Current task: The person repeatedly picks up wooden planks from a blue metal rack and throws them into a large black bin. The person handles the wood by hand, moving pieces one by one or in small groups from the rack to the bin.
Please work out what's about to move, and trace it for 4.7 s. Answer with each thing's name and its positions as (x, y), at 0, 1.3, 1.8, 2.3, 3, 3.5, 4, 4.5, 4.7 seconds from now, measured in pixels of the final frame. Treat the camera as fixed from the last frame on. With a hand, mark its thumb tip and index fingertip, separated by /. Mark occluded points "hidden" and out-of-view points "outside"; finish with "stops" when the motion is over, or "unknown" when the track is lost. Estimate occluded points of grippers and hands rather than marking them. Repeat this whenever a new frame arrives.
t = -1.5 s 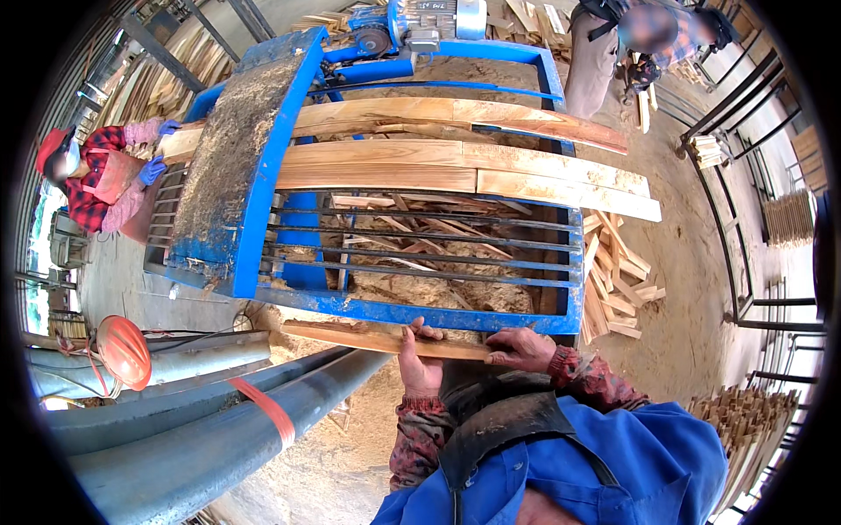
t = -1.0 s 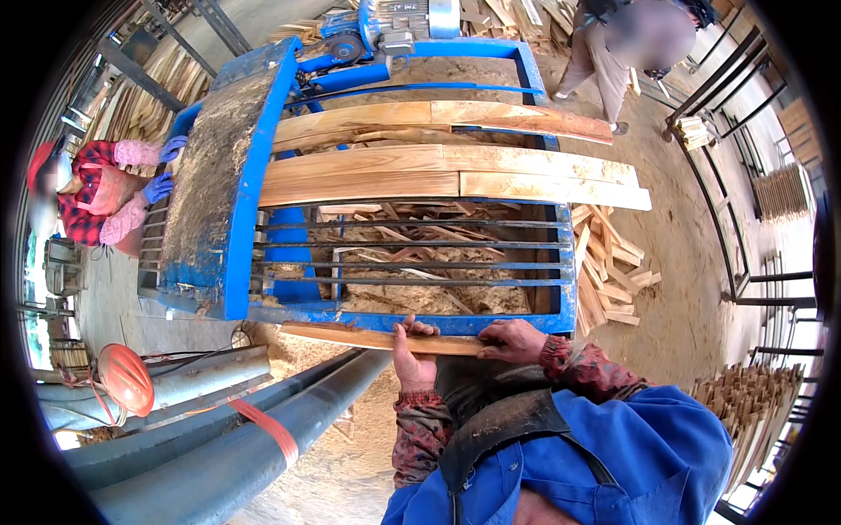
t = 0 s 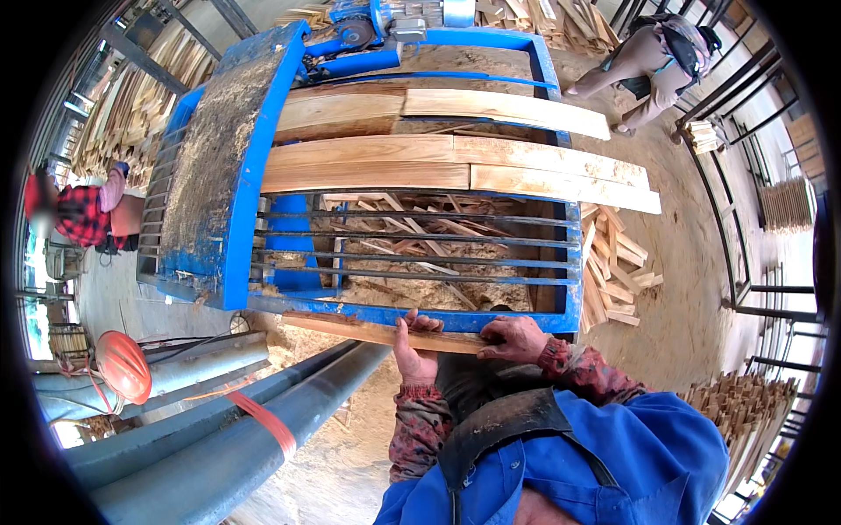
narrow wooden strip: (392, 336) (409, 340) (412, 341) (423, 311) hidden hidden hidden hidden hidden
bark-edged wooden slab: (342, 129) (370, 126) (361, 118) (432, 149) (385, 264) (360, 249) (346, 254) (346, 264) (346, 265)
pale wooden offcut with bark: (348, 89) (348, 89) (348, 89) (348, 89) (348, 89) (348, 89) (369, 80) (366, 86) (363, 77)
left hand: (396, 320)/(414, 312) (395, 325)/(413, 315) (398, 325)/(415, 315) (408, 296)/(430, 283) (381, 270)/(420, 238) (358, 245)/(378, 226) (357, 250)/(368, 239) (363, 266)/(373, 256) (365, 271)/(374, 258)
right hand: (482, 357)/(486, 337) (459, 138)/(468, 124) (441, 89)/(440, 95) (576, 184)/(573, 184) (545, 301)/(547, 298) (515, 236)/(522, 240) (437, 91)/(448, 93) (407, 92)/(424, 88) (412, 88)/(433, 83)

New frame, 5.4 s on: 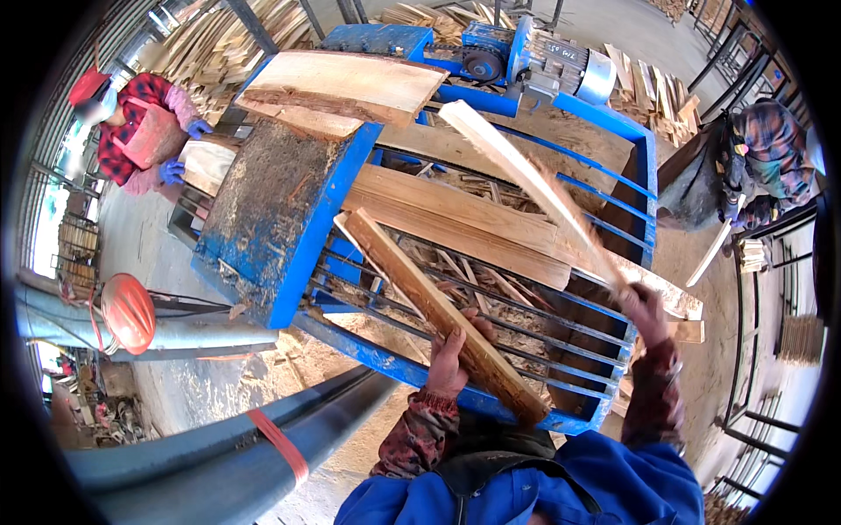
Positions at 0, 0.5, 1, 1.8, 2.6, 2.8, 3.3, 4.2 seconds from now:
narrow wooden strip: (423, 316) (448, 360) (437, 381) (413, 430) (394, 504) (396, 516) hidden hidden
bark-edged wooden slab: (444, 315) (462, 357) (448, 382) (430, 434) (399, 501) (398, 515) outside hidden
pale wooden offcut with bark: (539, 190) (477, 342) (468, 392) (431, 478) (397, 511) (392, 521) outside hidden
left hand: (460, 327)/(473, 314) (479, 373)/(487, 346) (491, 425)/(496, 379) (474, 513)/(466, 476) (409, 514)/(413, 494) (407, 523)/(408, 507) outside outside
right hand: (620, 291)/(621, 294) (561, 420)/(570, 400) (544, 454)/(564, 430) (508, 499)/(500, 480) (502, 509)/(492, 493) (485, 517)/(475, 501) outside outside/(451, 521)

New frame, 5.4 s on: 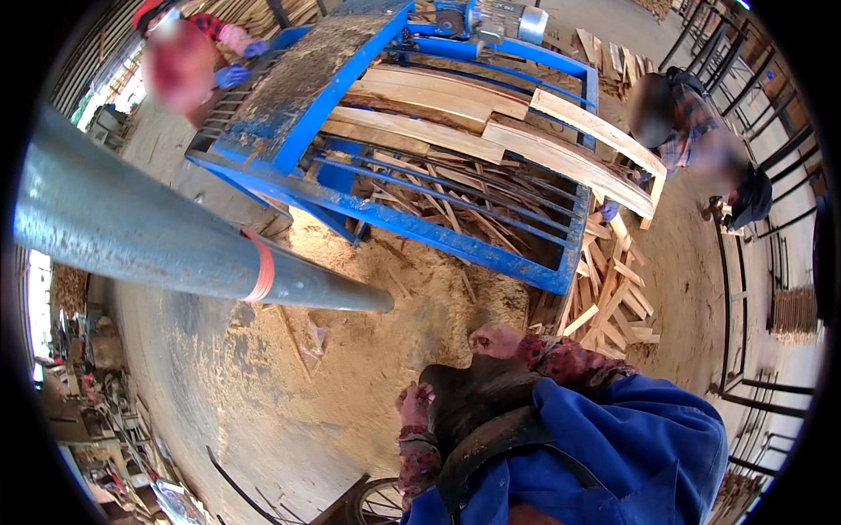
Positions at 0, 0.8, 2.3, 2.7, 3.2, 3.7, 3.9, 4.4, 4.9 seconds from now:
dark bark-covered plank: (572, 144) (572, 144) (594, 129) (505, 175) (417, 240) (432, 252) (433, 248) (433, 240) (415, 250)
pale wooden board: (572, 164) (572, 164) (572, 164) (572, 164) (572, 164) (563, 158) (615, 167) hidden hidden
left hand: (414, 384)/(416, 385) (388, 329)/(390, 334) (447, 311)/(446, 312) (491, 222)/(499, 219) (423, 246)/(425, 233) (443, 264)/(448, 254) (446, 262)/(451, 252) (452, 259)/(455, 248) (442, 264)/(444, 256)
right hand: (474, 350)/(472, 340) (547, 237)/(550, 230) (658, 161)/(662, 164) (599, 236)/(597, 238) (526, 218)/(529, 211) (564, 180)/(567, 155) (626, 173)/(637, 154) (503, 155)/(506, 150) (426, 162)/(434, 151)

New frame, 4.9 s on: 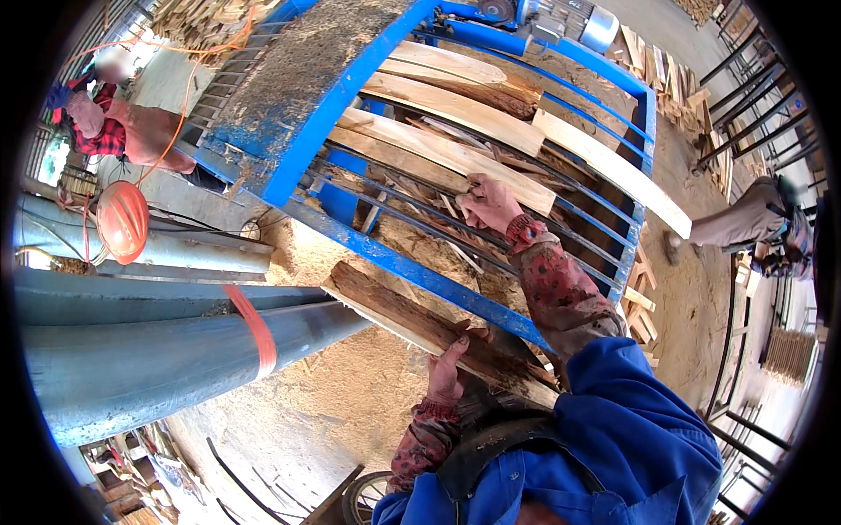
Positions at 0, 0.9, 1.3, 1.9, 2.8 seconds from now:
dark bark-covered plank: (440, 335) (443, 328) (458, 313) (449, 319) (441, 308)
thin tan wooden slat: (398, 159) (446, 183) (449, 261) (456, 311) (447, 305)
left hand: (467, 339)/(469, 323) (465, 329)/(469, 315) (422, 303)/(449, 280) (448, 302)/(448, 281) (446, 304)/(447, 285)
right hand: (459, 200)/(468, 180) (547, 230)/(546, 234) (573, 326)/(573, 327) (613, 221)/(621, 206) (627, 184)/(632, 169)

